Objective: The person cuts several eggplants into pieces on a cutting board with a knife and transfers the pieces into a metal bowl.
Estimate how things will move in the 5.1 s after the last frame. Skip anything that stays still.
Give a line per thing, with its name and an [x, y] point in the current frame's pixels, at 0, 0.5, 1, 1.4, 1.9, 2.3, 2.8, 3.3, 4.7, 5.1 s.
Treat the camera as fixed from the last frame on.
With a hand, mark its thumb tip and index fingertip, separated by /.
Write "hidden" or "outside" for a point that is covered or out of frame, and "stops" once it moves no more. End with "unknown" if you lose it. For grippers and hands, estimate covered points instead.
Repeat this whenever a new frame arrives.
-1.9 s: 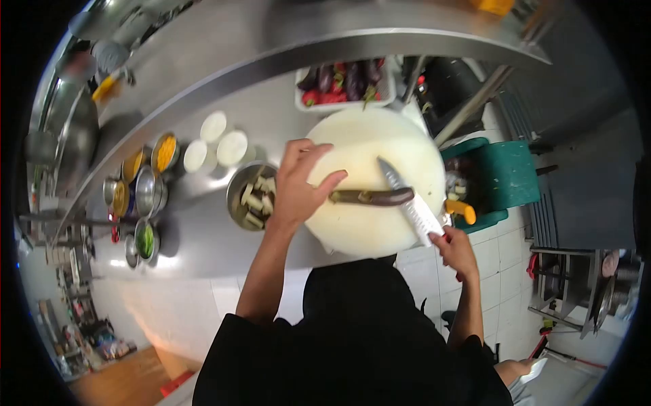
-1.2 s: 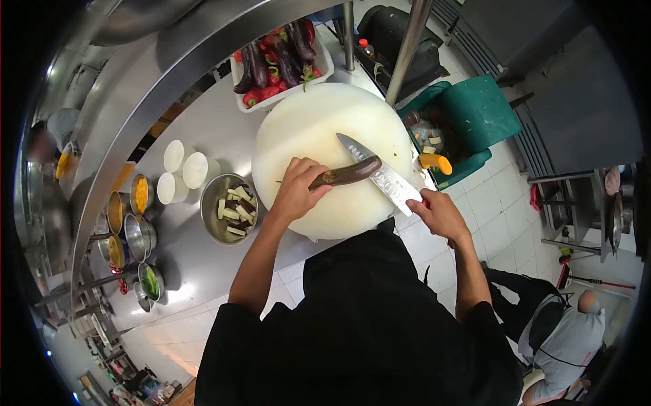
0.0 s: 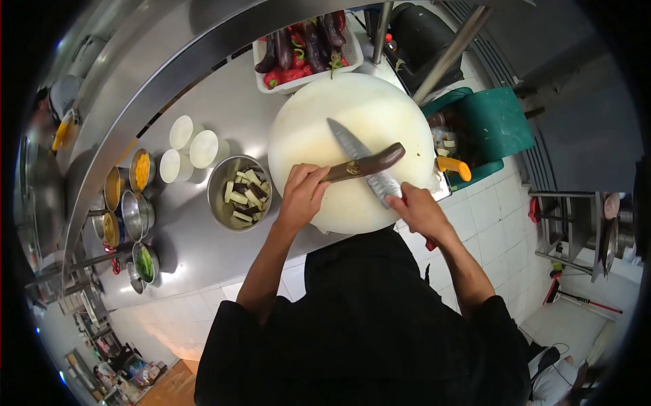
chef's knife with red handle: [378, 180] [364, 183] [339, 184] [341, 182] [438, 192] [376, 167] [365, 154] [361, 142] [333, 152] [318, 167]
long brownish-purple eggplant: [363, 166] [358, 167] [353, 162] [354, 157] [351, 151] [347, 164] [342, 161] [342, 161] [343, 147] [347, 146]
left hand: [326, 186]/[327, 170] [309, 185]/[311, 177] [309, 184]/[307, 181] [308, 183]/[307, 179] [327, 178]/[317, 157] [323, 188]/[313, 168] [318, 185]/[309, 170] [318, 186]/[310, 171] [302, 187]/[302, 178] [302, 184]/[300, 181]
right hand: [385, 197]/[401, 203] [371, 196]/[389, 206] [347, 200]/[366, 198] [356, 197]/[373, 200] [449, 234]/[450, 223] [393, 209]/[402, 202] [384, 191]/[395, 187] [382, 183]/[394, 178] [358, 183]/[367, 178] [342, 199]/[354, 194]

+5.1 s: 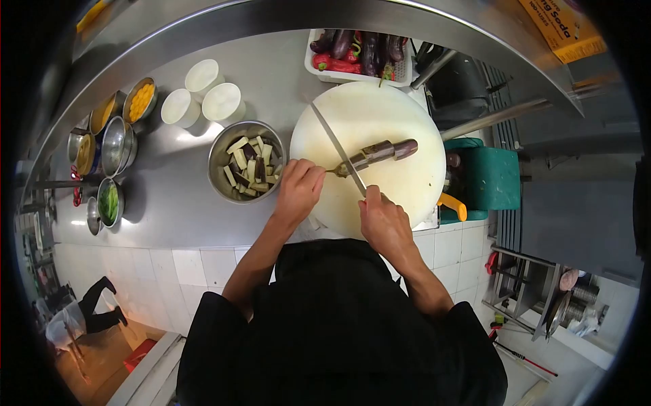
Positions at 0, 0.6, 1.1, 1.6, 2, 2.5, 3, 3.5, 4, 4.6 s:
chef's knife with red handle: [348, 164] [383, 151] [519, 215] [501, 228] [501, 235] [502, 245] [517, 266] [506, 281] [500, 262] [448, 216]
eggplant stem cap: [339, 171] [333, 202] [494, 188] hidden hidden hidden hidden hidden hidden hidden
greenish eggplant chunk: hidden [359, 161] [359, 161] [346, 127] [339, 124] stops
pale eggplant half chunk: hidden hidden hidden [383, 149] [390, 148] [393, 148] [471, 178] hidden hidden hidden
left hand: [321, 175]/[322, 171] [314, 208]/[313, 208] [428, 204]/[438, 182] [348, 135]/[345, 107] [387, 158]/[397, 132] [393, 147]/[410, 127] [469, 185]/[479, 165] [412, 4]/outside [459, 29]/[451, 11] [350, 130]/[355, 116]
right hand: [361, 203]/[373, 202] [401, 196]/[412, 191] [502, 257]/[509, 261] [484, 265]/[490, 270] [485, 269]/[489, 275] [485, 276]/[489, 281] [495, 293]/[494, 299] [487, 304]/[487, 309] [481, 286]/[481, 292] [447, 263]/[455, 263]

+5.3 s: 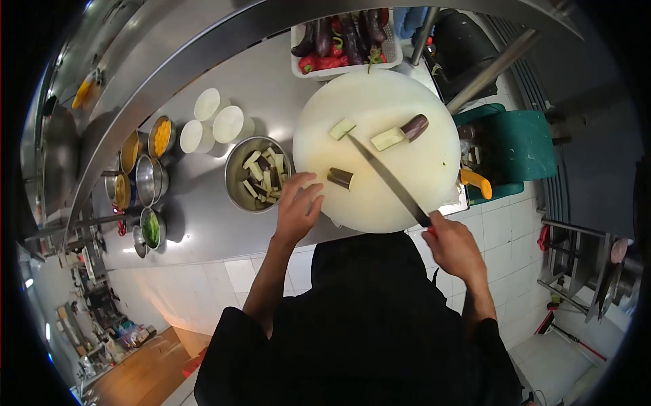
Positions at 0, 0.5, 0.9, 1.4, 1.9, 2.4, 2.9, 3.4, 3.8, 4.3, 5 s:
chef's knife with red handle: [397, 189] [381, 196] [362, 181] [388, 188] [388, 180] [379, 214] [379, 207] [374, 196] [376, 183] [383, 207] [382, 205]
greenish eggplant chunk: [340, 178] [340, 176] [343, 177] [357, 160] hidden hidden hidden hidden hidden hidden hidden
small eggplant half chunk: [342, 129] [342, 129] [342, 129] [357, 122] [348, 184] [352, 180] [353, 184] hidden hidden hidden hidden
pale eggplant half chunk: [387, 139] [387, 139] [387, 139] [387, 139] [387, 139] [387, 139] [387, 139] [384, 121] [354, 177] [360, 175] [365, 177]
left hand: [324, 196]/[326, 185] [334, 189]/[336, 182] [331, 189]/[335, 182] [353, 124]/[357, 113] [342, 198]/[348, 189] [340, 188]/[344, 185] [374, 137]/[378, 124] [376, 133]/[382, 120] [347, 196]/[354, 187] [347, 181]/[355, 175] [416, 134]/[437, 119]
right hand: [426, 232]/[432, 226] [432, 226]/[430, 218] [401, 203]/[404, 192] [419, 223]/[425, 213] [417, 220]/[421, 212] [409, 261]/[410, 256] [405, 240]/[409, 230] [406, 231]/[412, 222] [406, 226]/[408, 218] [409, 254]/[411, 247] [406, 241]/[409, 229]

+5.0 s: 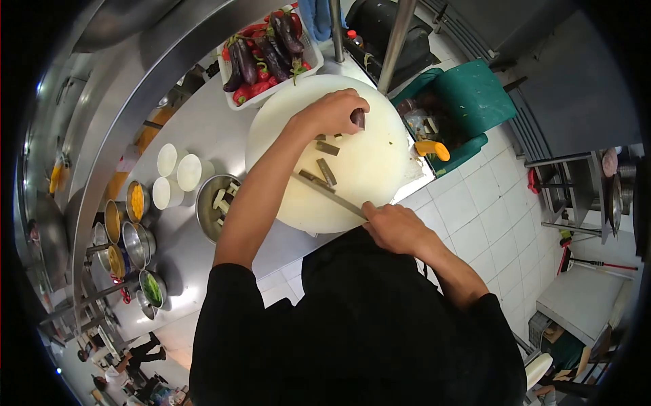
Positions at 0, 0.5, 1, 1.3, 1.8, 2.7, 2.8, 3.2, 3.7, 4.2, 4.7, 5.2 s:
chef's knife with red handle: [340, 201] [351, 177] [332, 199] [334, 200] [325, 181] [327, 195] [326, 194] [337, 182] [339, 202] [327, 185] [426, 199] [419, 185]
rounded purple eggplant end chunk: [357, 118] [293, 168] [296, 175] [303, 172] [303, 172] hidden hidden hidden hidden hidden hidden hidden
rounded eggplant half chunk: hidden [362, 117] [362, 117] [362, 117] [362, 117] [359, 137] [359, 126] [299, 182] [306, 184] [306, 189] [308, 168] hidden
left hand: [352, 125]/[367, 104] [301, 178]/[294, 151] [292, 192]/[296, 179] [297, 185]/[299, 175] [292, 182]/[297, 172] [347, 137]/[356, 133] [347, 129]/[357, 124] [295, 190]/[298, 173] [305, 198]/[305, 189] [303, 197]/[304, 189] [305, 179]/[301, 165] [348, 168]/[326, 127]
right hand: [374, 227]/[374, 215] [380, 210]/[386, 201] [373, 237]/[373, 229] [377, 243]/[376, 235] [361, 209]/[362, 200] [354, 223]/[362, 213] [358, 222]/[365, 212] [366, 213]/[375, 206] [387, 233]/[385, 225] [368, 211]/[371, 202] [446, 237]/[454, 230] [438, 218]/[441, 217]

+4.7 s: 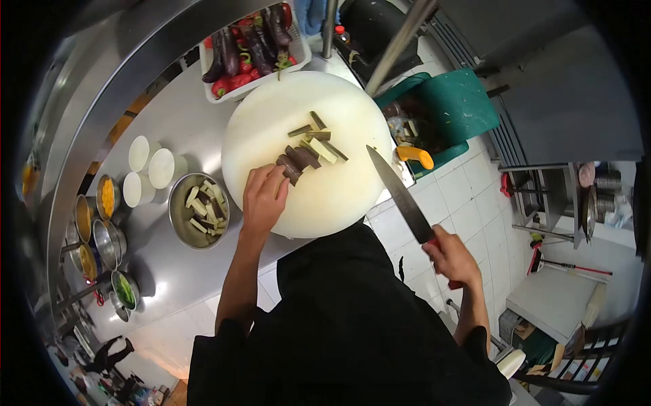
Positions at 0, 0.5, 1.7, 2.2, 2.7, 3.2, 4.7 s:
chef's knife with red handle: [408, 207] [403, 193] [255, 194] [345, 134] [366, 158] [376, 185] [378, 178]
glossy purple eggplant: hidden hidden hidden [223, 58] [223, 58] hidden [291, 148]
bunch of eggplant strips: [314, 144] [317, 145] [214, 196] [201, 210] stops
left hand: [285, 181]/[282, 167] [330, 172]/[311, 129] [233, 199]/[212, 184] [257, 209]/[262, 195] [214, 186]/[205, 166] [241, 49]/[219, 39] [279, 164]/[289, 142]
right hand: [427, 245]/[434, 239] [420, 227]/[423, 225] [274, 188]/[294, 179] [374, 139]/[394, 136] [397, 176]/[407, 178] [404, 219]/[413, 208] [394, 216]/[395, 208]

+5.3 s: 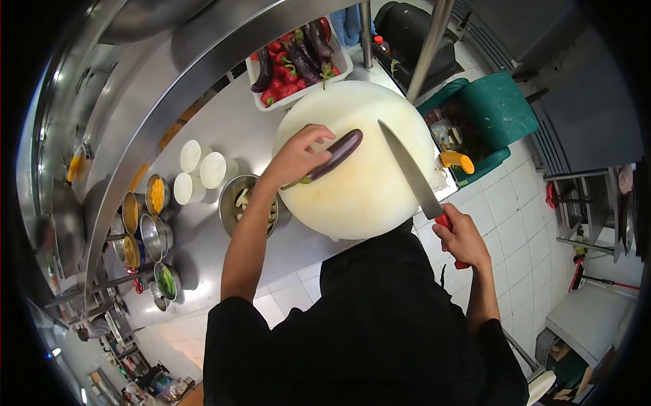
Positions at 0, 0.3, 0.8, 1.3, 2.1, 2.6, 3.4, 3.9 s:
chef's knife with red handle: [420, 188] [402, 167] [395, 181] [442, 155] [427, 180] [401, 156] [396, 176] [362, 180]
glossy purple eggplant: [332, 156] [345, 165] [347, 161] [333, 163] [333, 162] [343, 161] stops
left hand: [322, 161]/[334, 140] [343, 172]/[355, 151] [344, 169]/[360, 156] [289, 142]/[296, 133] [315, 181]/[329, 161] [340, 175]/[343, 159] [334, 171]/[346, 160] [325, 166]/[344, 154]
right hand: [437, 225]/[438, 215] [426, 215]/[431, 208] [427, 232]/[428, 224] [452, 203]/[458, 198] [446, 216]/[449, 216] [419, 179]/[435, 189] [413, 195]/[430, 199] [371, 198]/[390, 197]

